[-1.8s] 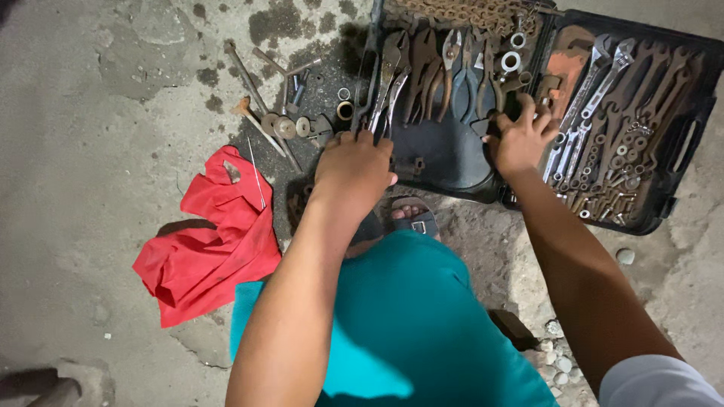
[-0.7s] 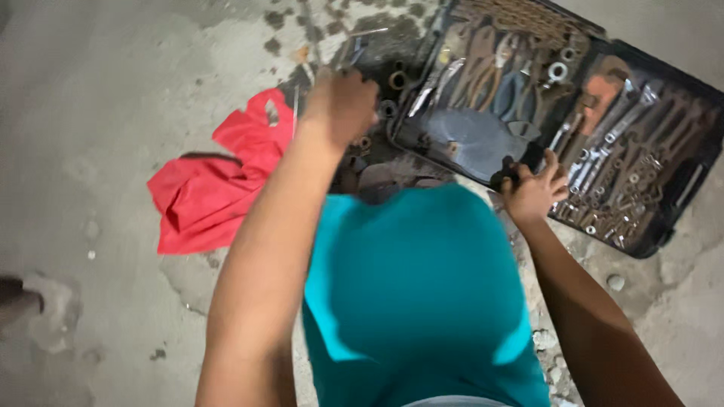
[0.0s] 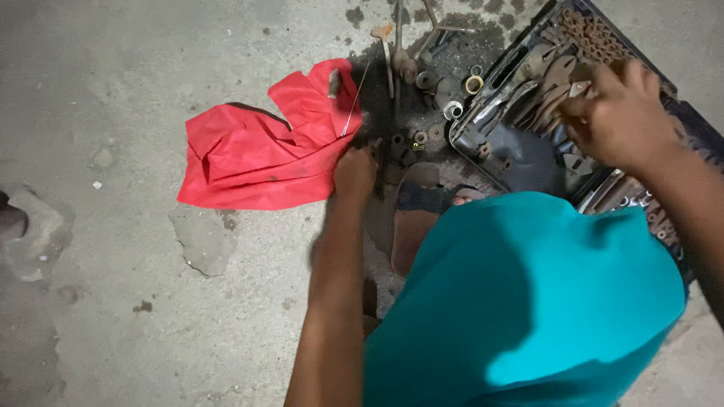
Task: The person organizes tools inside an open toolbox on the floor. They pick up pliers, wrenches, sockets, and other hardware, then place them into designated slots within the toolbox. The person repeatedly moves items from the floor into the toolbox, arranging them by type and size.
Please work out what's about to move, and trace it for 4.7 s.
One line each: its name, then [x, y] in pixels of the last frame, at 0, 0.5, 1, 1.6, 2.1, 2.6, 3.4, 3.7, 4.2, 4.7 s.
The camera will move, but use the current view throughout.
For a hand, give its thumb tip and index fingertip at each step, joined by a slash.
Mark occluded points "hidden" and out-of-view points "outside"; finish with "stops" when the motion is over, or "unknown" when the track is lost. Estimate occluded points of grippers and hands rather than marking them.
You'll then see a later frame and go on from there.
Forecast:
dark grey brake pad: hidden [378, 159] [508, 135] [534, 146] [569, 109] [613, 141] [568, 190] [564, 191] [559, 190] [557, 190]
dark grey brake pad: [446, 93] [446, 93] [446, 93] [445, 111] [414, 117] [450, 66] [587, 139] [574, 125] stops
left hand: [373, 154]/[367, 155] [400, 165]/[384, 159] [496, 137]/[497, 130] [451, 128]/[429, 112] [417, 139]/[397, 132] [447, 78]/[430, 90] [608, 153]/[572, 140] [593, 135]/[560, 123] [592, 130]/[559, 115] [592, 127]/[561, 113]
right hand: [570, 124]/[568, 113] [519, 172]/[517, 157] [501, 158]/[504, 133] [525, 162]/[531, 136] [544, 126]/[555, 106] [592, 163]/[624, 134] [554, 203]/[575, 185] [554, 203]/[575, 193] [555, 206]/[590, 190] [549, 205]/[565, 189]

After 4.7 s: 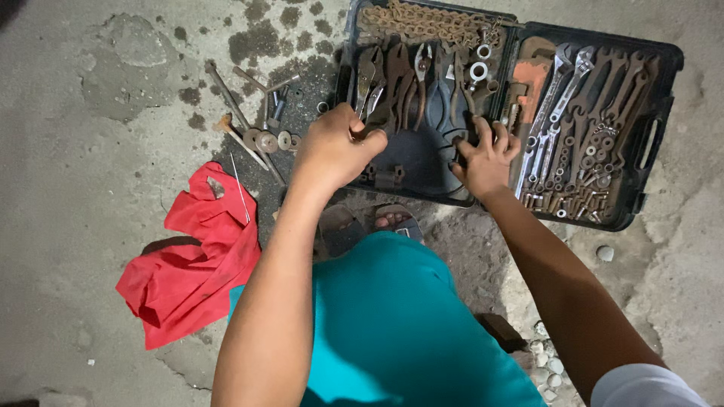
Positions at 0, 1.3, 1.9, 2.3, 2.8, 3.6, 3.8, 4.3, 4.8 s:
dark grey brake pad: [373, 128] [369, 125] [373, 124] [372, 127] [421, 150] [448, 169] stops
left hand: [379, 135]/[354, 133] [375, 133]/[349, 129] [378, 135]/[350, 129] [377, 136]/[349, 129] [420, 173]/[399, 146] [427, 162]/[404, 138] [417, 161]/[394, 145] [414, 162]/[392, 147] [409, 159]/[390, 141]
right hand: [454, 171]/[459, 150] [452, 147]/[474, 130] [453, 172]/[456, 149] [450, 169]/[454, 150] [465, 150]/[466, 148] [454, 177]/[453, 157] [455, 181]/[456, 162] [449, 185]/[452, 163] [458, 182]/[467, 166]

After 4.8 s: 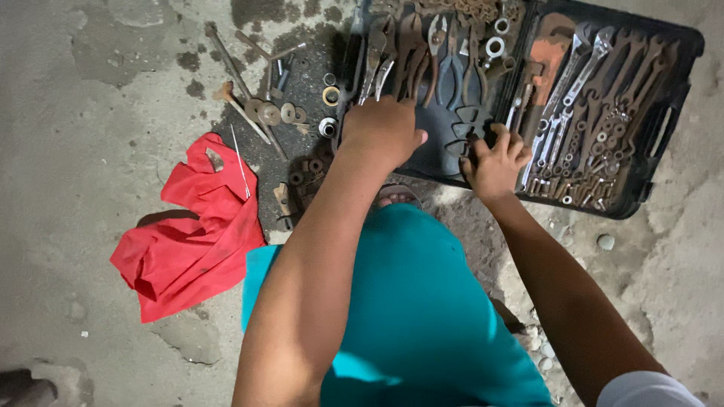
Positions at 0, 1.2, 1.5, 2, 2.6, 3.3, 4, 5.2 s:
dark grey brake pad: hidden hidden hidden [274, 217] [342, 118] [460, 149] [466, 155] [452, 157]
left hand: [422, 135]/[402, 115] [285, 215]/[280, 212] [282, 222]/[273, 205] [297, 227]/[275, 214] [338, 138]/[314, 105] [425, 149]/[417, 124] [406, 154]/[395, 129] [407, 155]/[396, 129]
right hand: [465, 163]/[475, 148] [345, 142]/[331, 109] [358, 167]/[355, 139] [348, 152]/[351, 127] [372, 130]/[356, 91] [459, 165]/[459, 135] [459, 171]/[471, 149] [454, 171]/[470, 154]

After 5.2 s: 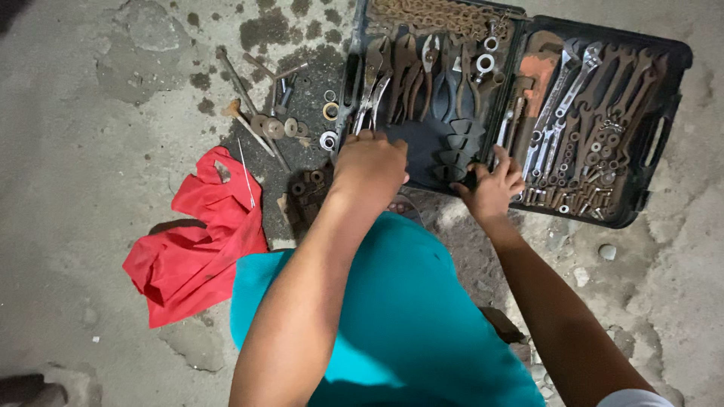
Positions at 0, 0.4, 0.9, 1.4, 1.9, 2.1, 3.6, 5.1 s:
round silver metal bushing: [329, 140] [329, 140] [329, 140] [329, 140] [329, 140] [329, 140] [303, 136] [427, 161]
left hand: [403, 176]/[393, 152] [402, 176]/[392, 152] [401, 178]/[391, 154] [402, 176]/[393, 150] [269, 168]/[266, 159] [267, 215]/[267, 214] [303, 133]/[292, 124] [373, 182]/[364, 163]
right hand: [455, 189]/[470, 172] [451, 188]/[468, 170] [444, 184]/[455, 167] [438, 177]/[469, 158] [436, 167]/[458, 139] [404, 144]/[413, 108] [356, 121]/[367, 110] [425, 166]/[431, 153]

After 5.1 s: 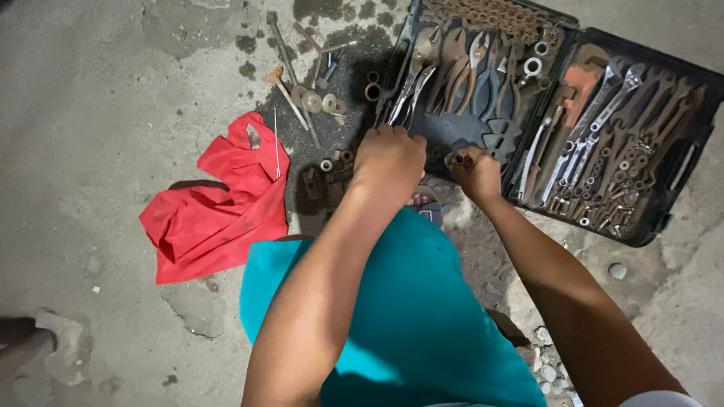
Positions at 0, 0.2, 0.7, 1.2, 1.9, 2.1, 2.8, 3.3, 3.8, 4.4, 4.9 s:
round silver metal bushing: [455, 162] [454, 163] [453, 164] [467, 158] [561, 77] [561, 70] [553, 73] [556, 68] [551, 74] [543, 79] [538, 82]
left hand: [414, 169]/[408, 149] [410, 159]/[406, 143] [415, 163]/[405, 142] [418, 164]/[407, 141] [427, 163]/[417, 140] [426, 161]/[415, 137] [441, 159]/[431, 136] stops
right hand: [453, 167]/[460, 155] [454, 168]/[462, 157] [455, 174]/[454, 159] [471, 164]/[476, 156] [564, 88]/[571, 79] [563, 74]/[569, 71] [557, 74]/[568, 71] [566, 73]/[571, 65] [561, 71]/[560, 68] [544, 85]/[549, 74] [533, 86]/[544, 73]

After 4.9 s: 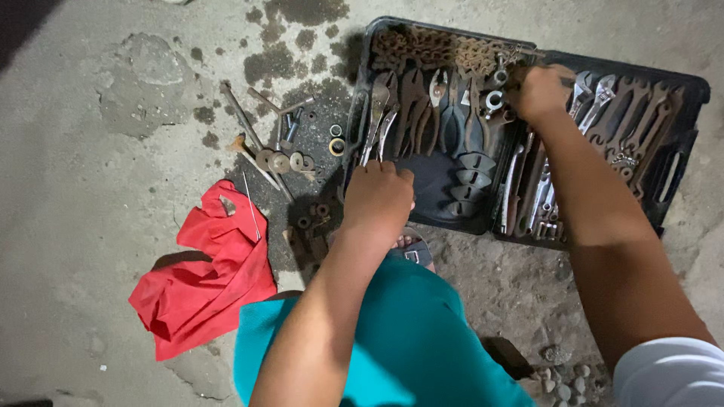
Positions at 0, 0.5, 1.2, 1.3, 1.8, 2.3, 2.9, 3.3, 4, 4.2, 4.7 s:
right hand: [508, 97]/[517, 83] [510, 93]/[522, 79] [512, 86]/[518, 69] [510, 90]/[521, 72] [512, 94]/[511, 71] [506, 91]/[507, 76] [516, 96]/[506, 78] [513, 98]/[506, 79] [519, 99]/[512, 79] [518, 98]/[512, 75] [538, 94]/[531, 74]

